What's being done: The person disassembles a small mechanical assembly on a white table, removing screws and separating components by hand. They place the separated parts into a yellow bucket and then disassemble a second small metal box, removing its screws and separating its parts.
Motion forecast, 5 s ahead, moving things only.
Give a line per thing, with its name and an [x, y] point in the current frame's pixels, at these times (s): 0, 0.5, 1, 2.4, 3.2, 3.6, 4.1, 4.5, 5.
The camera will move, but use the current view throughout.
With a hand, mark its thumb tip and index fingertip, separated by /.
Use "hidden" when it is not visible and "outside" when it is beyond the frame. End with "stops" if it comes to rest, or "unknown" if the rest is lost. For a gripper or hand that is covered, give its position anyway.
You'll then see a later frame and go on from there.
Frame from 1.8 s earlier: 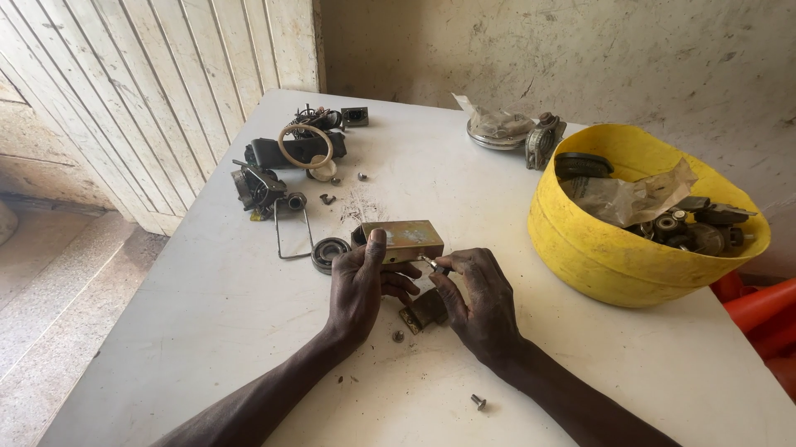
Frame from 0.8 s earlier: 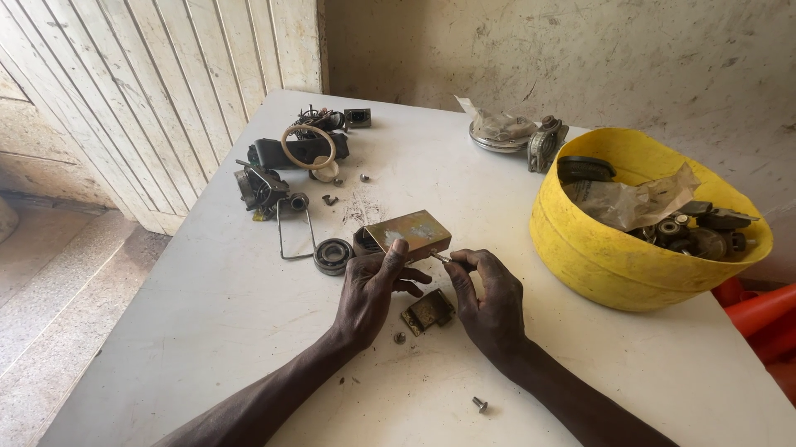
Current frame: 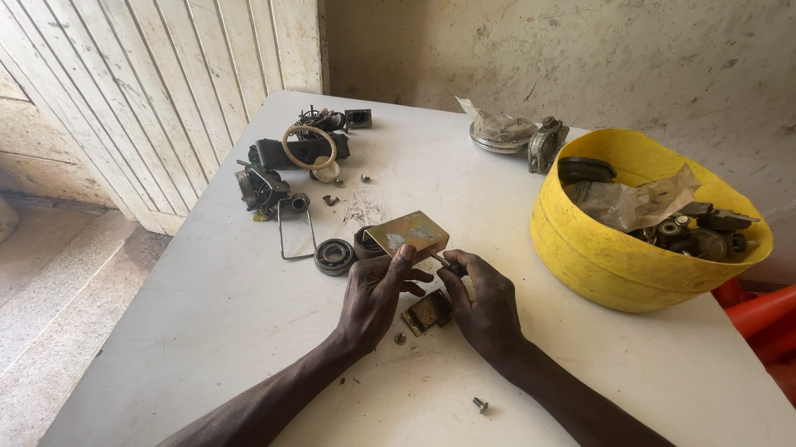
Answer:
left hand: [416, 240]/[435, 255] [418, 250]/[434, 279] [418, 247]/[433, 278] [417, 246]/[429, 279] [414, 248]/[424, 278] stops
right hand: [441, 267]/[445, 254] [449, 257]/[448, 282] [440, 266]/[444, 257] [436, 270]/[448, 261] [431, 271]/[454, 253] [429, 276]/[453, 257] [434, 275]/[451, 265] [437, 270]/[452, 271] [432, 271]/[452, 260]

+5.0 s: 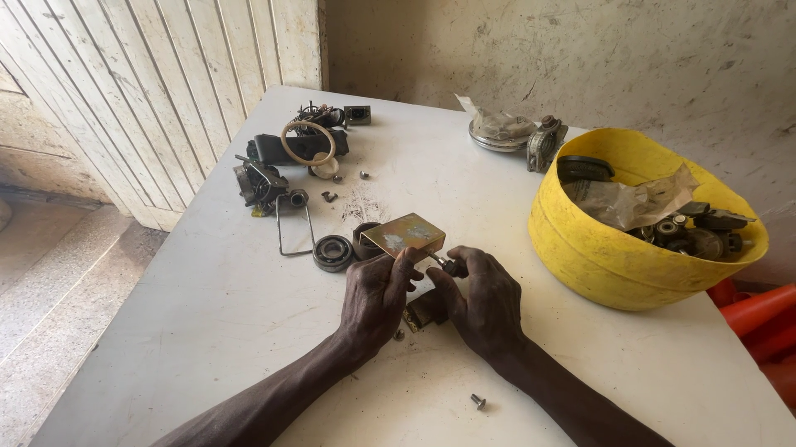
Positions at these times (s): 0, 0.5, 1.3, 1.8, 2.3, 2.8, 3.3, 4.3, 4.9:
gold metal bracket with bolt: [404, 235] [407, 236] [407, 236] [408, 237] [407, 237] [406, 239] [407, 240] [428, 249] [440, 256]
left hand: [414, 245]/[423, 275] [417, 249]/[424, 277] [414, 251]/[418, 277] [415, 250]/[418, 280] [414, 250]/[416, 278] [414, 251]/[415, 280] [416, 250]/[414, 282] [439, 280]/[432, 302] [443, 284]/[419, 307]
right hand: [432, 269]/[451, 257] [431, 270]/[449, 271] [436, 268]/[453, 272] [430, 271]/[449, 275] [427, 271]/[448, 259] [428, 274]/[449, 272] [435, 269]/[450, 278] [482, 232]/[458, 243] [468, 245]/[471, 257]

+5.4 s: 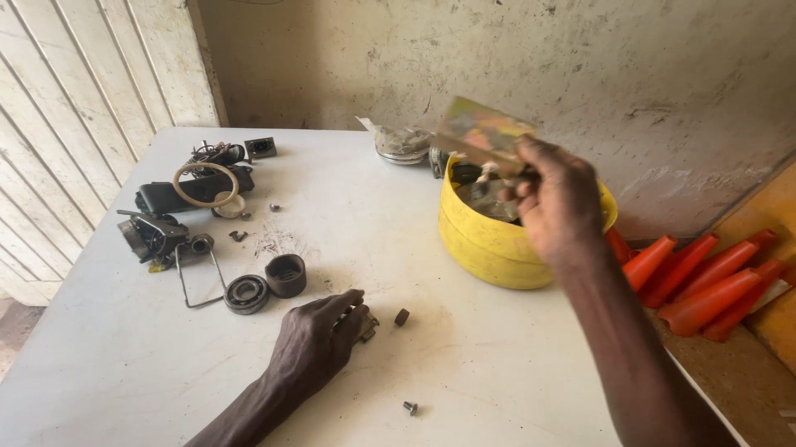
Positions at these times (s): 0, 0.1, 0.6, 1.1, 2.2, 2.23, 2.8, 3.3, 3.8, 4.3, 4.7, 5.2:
gold metal bracket with bolt: [485, 133] [515, 142] [525, 164] [535, 182] stops
small brass lock box: [368, 327] [368, 327] [368, 327] [358, 333] [369, 303] [370, 303] [353, 301] [354, 308] [356, 309] [478, 179] [511, 199] [494, 214]
left hand: [364, 310]/[363, 296] [360, 310]/[364, 298] [333, 291]/[341, 277] [291, 278]/[289, 256] [386, 334]/[361, 307] [384, 334]/[362, 309] [363, 325]/[342, 298] [351, 320]/[345, 299] [343, 309]/[340, 297] [341, 310]/[342, 299] [324, 303]/[323, 298] [298, 292]/[278, 265]
right hand: [522, 147]/[512, 148] [544, 141]/[543, 144] [516, 153]/[522, 137] [338, 365]/[330, 326] [373, 284]/[360, 279] [373, 285]/[360, 279] [363, 296]/[356, 279] [361, 305]/[354, 292] [359, 305]/[352, 289] [486, 173]/[492, 160] [513, 187]/[513, 174] [493, 170]/[498, 163]

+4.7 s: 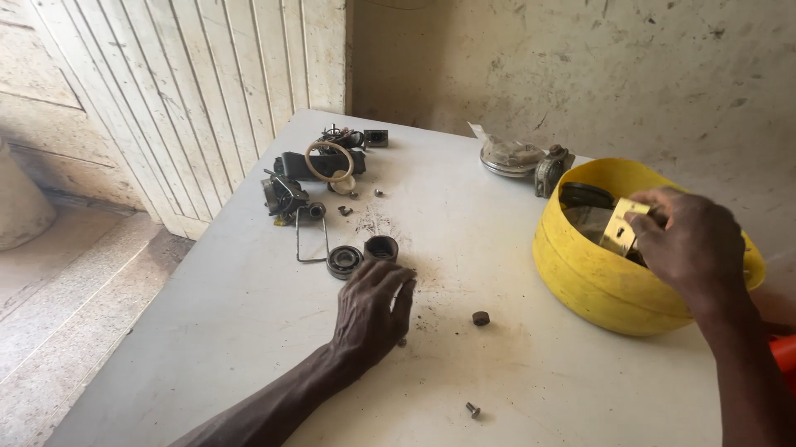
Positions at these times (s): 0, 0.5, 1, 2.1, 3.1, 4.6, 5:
small brass lock box: [626, 226] [607, 235] [607, 235] [607, 235] [607, 235] hidden hidden
dark cylindrical metal cup: [381, 250] [383, 250] [412, 276] [433, 297] [435, 296] [606, 200] [589, 223]
ball bearing: [345, 261] [345, 261] [345, 261] hidden [373, 276] [386, 279] [387, 280]
left hand: [413, 281]/[413, 277] [389, 267]/[377, 239] [409, 291]/[406, 259] [360, 281]/[368, 262] [364, 234]/[391, 264] [377, 254]/[400, 268] [378, 254]/[399, 267]
right hand: [631, 214]/[633, 201] [616, 189]/[624, 183] [477, 317]/[469, 317] [426, 314]/[429, 296] [429, 309]/[429, 298] [614, 194]/[618, 187] [591, 206]/[596, 228]

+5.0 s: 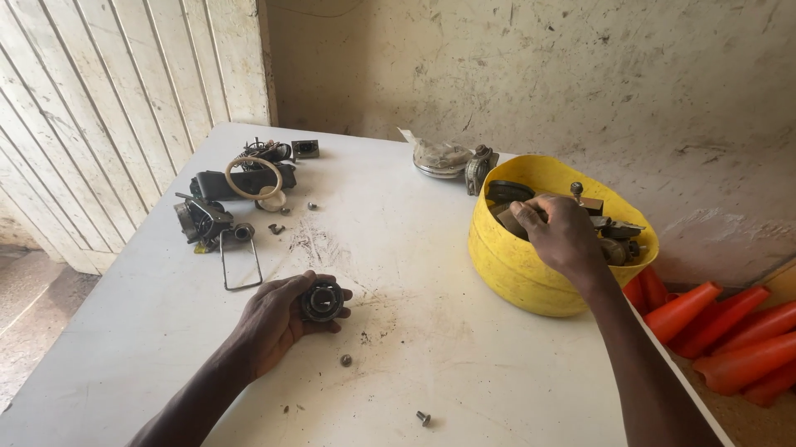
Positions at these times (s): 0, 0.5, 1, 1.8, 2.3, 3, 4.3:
ball bearing: [322, 300] [322, 301] [323, 302] [448, 269] [617, 229] [623, 241] [623, 241]
small round-headed screw: [346, 360] [346, 360] [346, 360] [346, 360] hidden hidden [368, 336]
left hand: [311, 274]/[336, 284] [313, 272]/[338, 284] [313, 274]/[339, 284] [338, 298]/[359, 277] [374, 365]/[368, 327] [340, 349]/[348, 353] [332, 270]/[318, 243]
right hand: [513, 204]/[520, 224] [515, 205]/[527, 229] [521, 208]/[530, 203] [425, 276]/[429, 244] [598, 228]/[620, 204] [491, 229]/[490, 216] [374, 328]/[368, 327]

